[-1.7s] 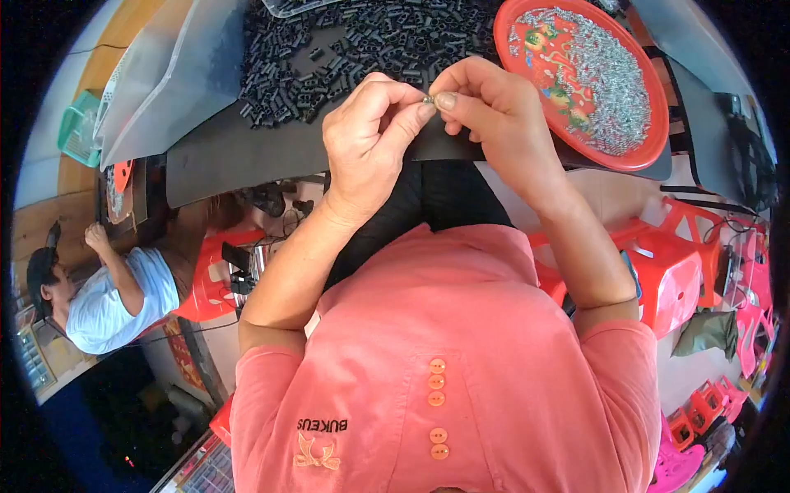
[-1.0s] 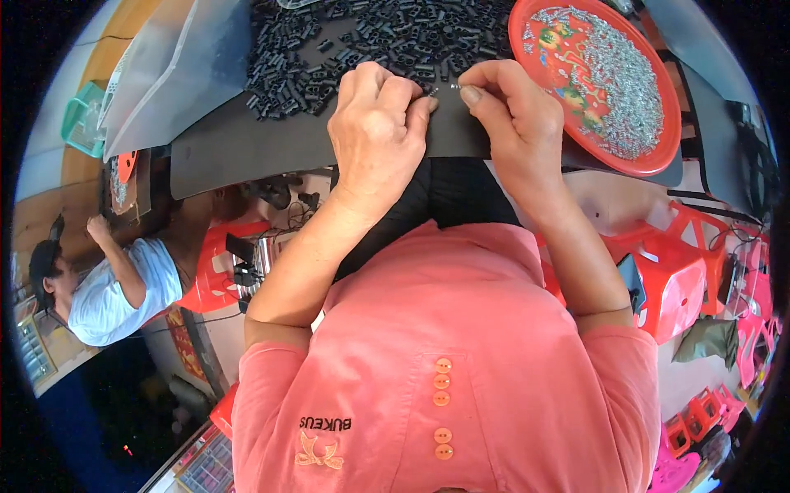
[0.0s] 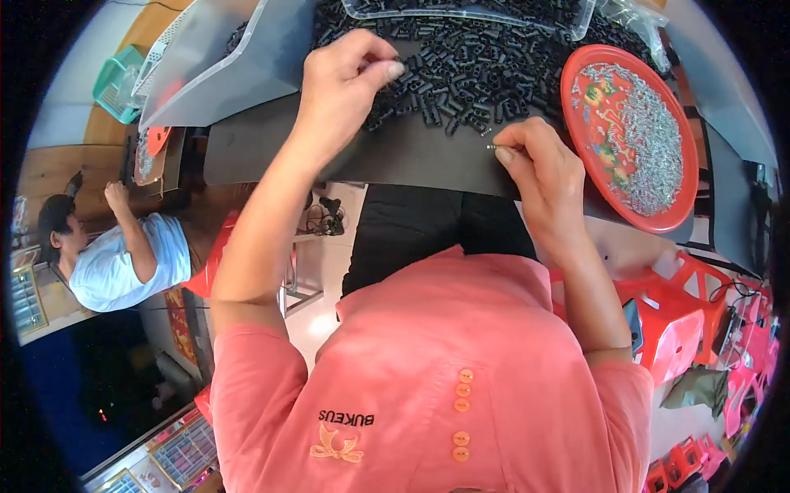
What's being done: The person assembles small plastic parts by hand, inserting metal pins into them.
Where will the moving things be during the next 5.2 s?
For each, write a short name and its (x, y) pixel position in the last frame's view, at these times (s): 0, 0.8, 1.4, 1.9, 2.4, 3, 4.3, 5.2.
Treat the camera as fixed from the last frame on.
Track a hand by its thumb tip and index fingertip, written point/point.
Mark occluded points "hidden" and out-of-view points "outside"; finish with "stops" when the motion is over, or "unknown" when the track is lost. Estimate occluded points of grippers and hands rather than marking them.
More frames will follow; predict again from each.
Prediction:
small black plastic housing: hidden (426, 136) (410, 136) (411, 140) (410, 139) (406, 135) (426, 128) (424, 133)
left hand: (397, 68)/(393, 57) (427, 141)/(428, 132) (410, 145)/(411, 135) (413, 149)/(410, 143) (413, 147)/(412, 139) (407, 145)/(406, 135) (429, 131)/(426, 124) (424, 135)/(421, 130)
right hand: (502, 156)/(508, 145) (445, 142)/(433, 134) (390, 56)/(385, 55) (381, 64)/(377, 58) (373, 68)/(375, 56) (380, 63)/(388, 56) (436, 121)/(431, 109) (434, 137)/(434, 126)

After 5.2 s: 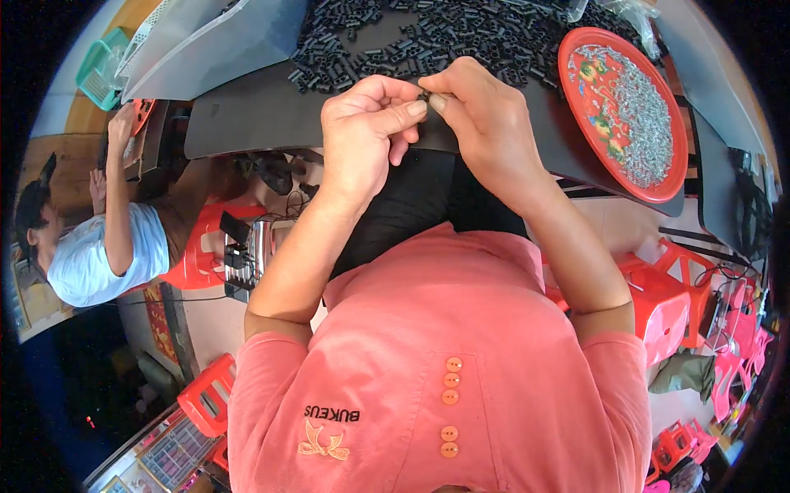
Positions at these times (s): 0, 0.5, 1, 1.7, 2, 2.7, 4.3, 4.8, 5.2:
small silver metal pin: hidden hidden hidden hidden hidden (485, 97) (486, 74) (482, 89) hidden
small black plastic housing: (422, 99) (435, 100) (440, 106) (447, 115) (452, 126) hidden hidden hidden hidden
small black plastic cap: (426, 92) (439, 98) (445, 104) (452, 114) (457, 127) hidden hidden hidden hidden
small black plastic housing: hidden hidden hidden hidden hidden hidden (448, 76) (461, 96) (456, 97)
left hand: (422, 101)/(419, 97) (433, 103)/(433, 106) (441, 121)/(447, 128) (444, 118)/(449, 120) (447, 125)/(450, 131) outside (449, 76)/(441, 78) (456, 103)/(448, 98) (453, 101)/(455, 92)
right hand: (433, 101)/(434, 90) (434, 110)/(439, 90) (439, 136)/(450, 119) (447, 127)/(455, 101) (444, 132)/(454, 117) (522, 135)/(530, 125) (499, 76)/(495, 63) (492, 90)/(489, 82) (467, 95)/(463, 90)

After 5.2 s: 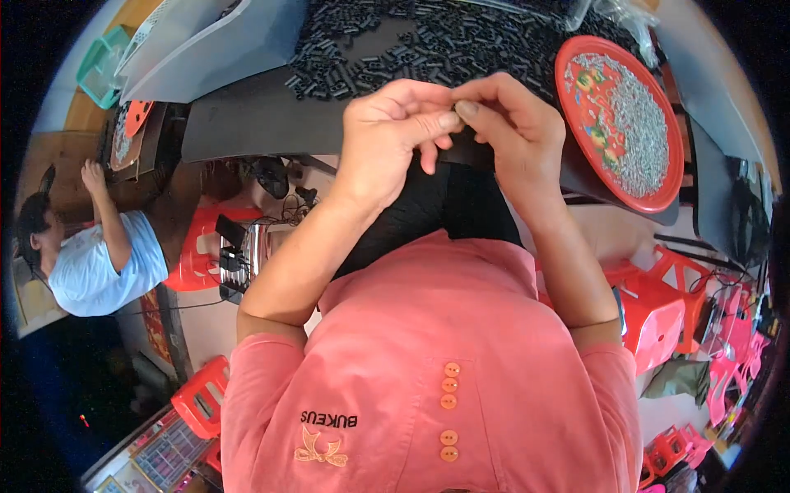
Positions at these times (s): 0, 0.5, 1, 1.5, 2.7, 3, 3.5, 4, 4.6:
small black plastic housing: (453, 107) (403, 110) (385, 114) (405, 113) (401, 96) (400, 93) (397, 94) (416, 48) (406, 65)
small black plastic cap: hidden hidden hidden hidden hidden hidden (411, 30) (395, 129) hidden
left hand: (450, 112)/(452, 102) (401, 112)/(411, 107) (378, 115)/(390, 106) (400, 114)/(410, 109) (401, 102)/(407, 87) (397, 99)/(403, 87) (396, 98)/(399, 87) (409, 52)/(410, 46) (405, 68)/(406, 61)
right hand: (464, 106)/(460, 100) (421, 115)/(404, 99) (397, 122)/(381, 107) (415, 104)/(415, 101) (413, 40)/(403, 34) (411, 45)/(398, 37) (419, 36)/(416, 34) (406, 135)/(409, 125) (420, 113)/(422, 104)

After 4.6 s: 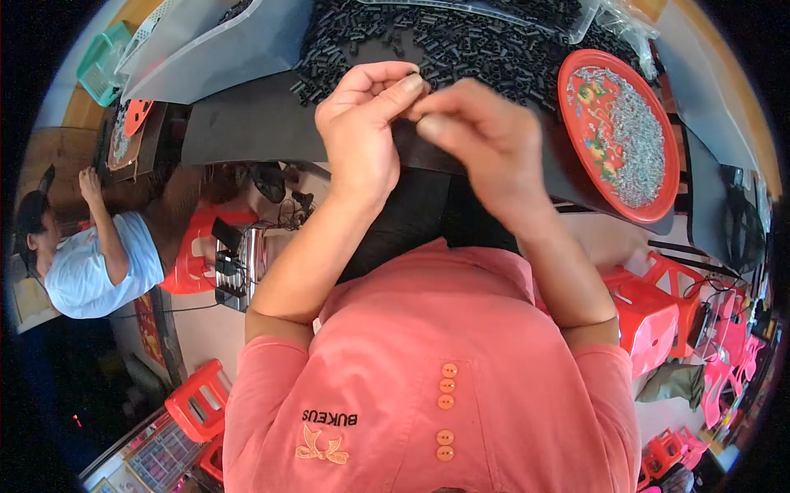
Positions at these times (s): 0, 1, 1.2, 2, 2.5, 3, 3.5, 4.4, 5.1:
small black plastic housing: (412, 74) (427, 112) (427, 114) (431, 114) (431, 114) (438, 114) (440, 119) hidden hidden
small black plastic cap: hidden (428, 104) (428, 105) (433, 107) (433, 109) (441, 110) (444, 120) hidden hidden
left hand: (411, 77)/(412, 69) (424, 116)/(427, 108) (425, 116)/(426, 112) (430, 116)/(428, 114) (433, 116)/(430, 115) (433, 113)/(433, 113) (437, 120)/(441, 124) outside (592, 133)/(601, 124)
right hand: (426, 122)/(428, 114) (436, 105)/(433, 96) (437, 108)/(434, 98) (442, 109)/(440, 98) (444, 111)/(440, 103) (447, 131)/(448, 102) (433, 136)/(444, 113) (531, 162)/(537, 151) (526, 198)/(538, 186)

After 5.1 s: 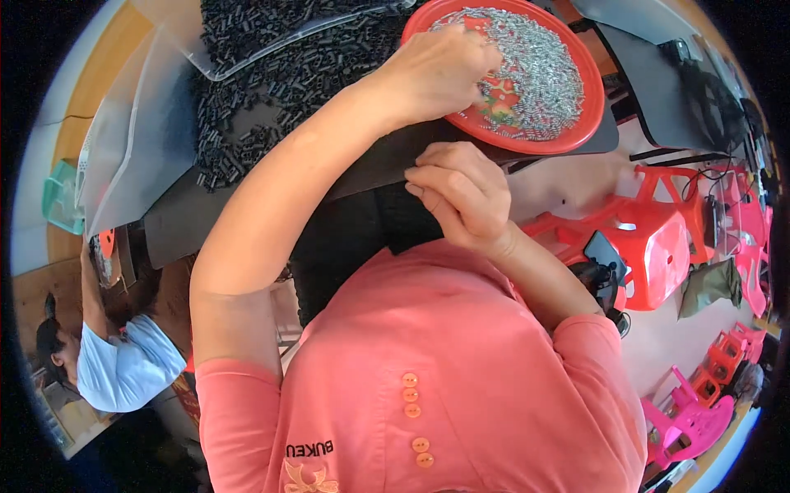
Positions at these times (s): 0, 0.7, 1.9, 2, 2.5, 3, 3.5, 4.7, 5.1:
tangled silver metal pins: hidden (456, 68) (327, 144) (328, 143) (331, 142) (335, 141) (339, 147) (335, 141) (337, 139)
left hand: (475, 83)/(479, 69) (453, 77)/(455, 66) (326, 154)/(317, 136) (326, 153)/(318, 137) (332, 152)/(319, 129) (336, 147)/(324, 143) (342, 154)/(327, 152) (337, 148)/(328, 143) (330, 145)/(331, 149)
right hand: (419, 187)/(417, 173) (420, 195)/(421, 182) (338, 133)/(341, 128) (338, 136)/(340, 128) (334, 140)/(342, 133) (334, 133)/(347, 131) (346, 140)/(351, 133) stops

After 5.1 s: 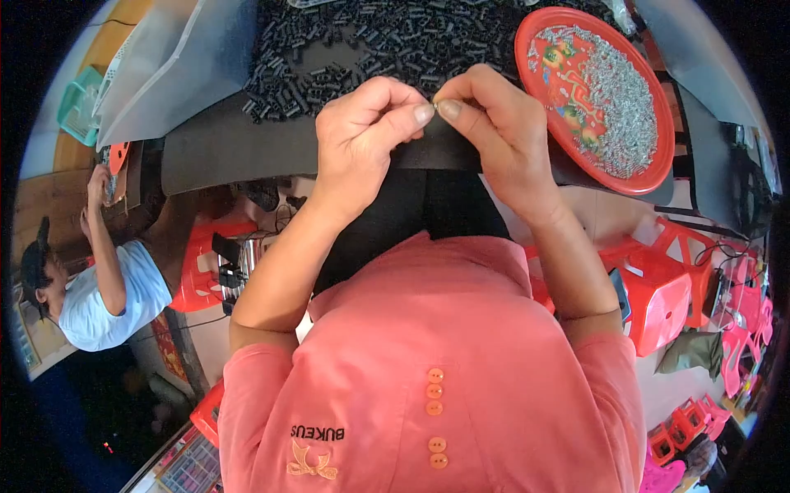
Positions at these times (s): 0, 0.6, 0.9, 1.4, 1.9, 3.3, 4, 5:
left hand: (425, 109)/(422, 113) (425, 98)/(429, 105) (423, 103)/(419, 101) (421, 105)/(412, 104) (416, 100)/(418, 106) (417, 105)/(410, 83) (422, 105)/(416, 96) (418, 106)/(415, 105)

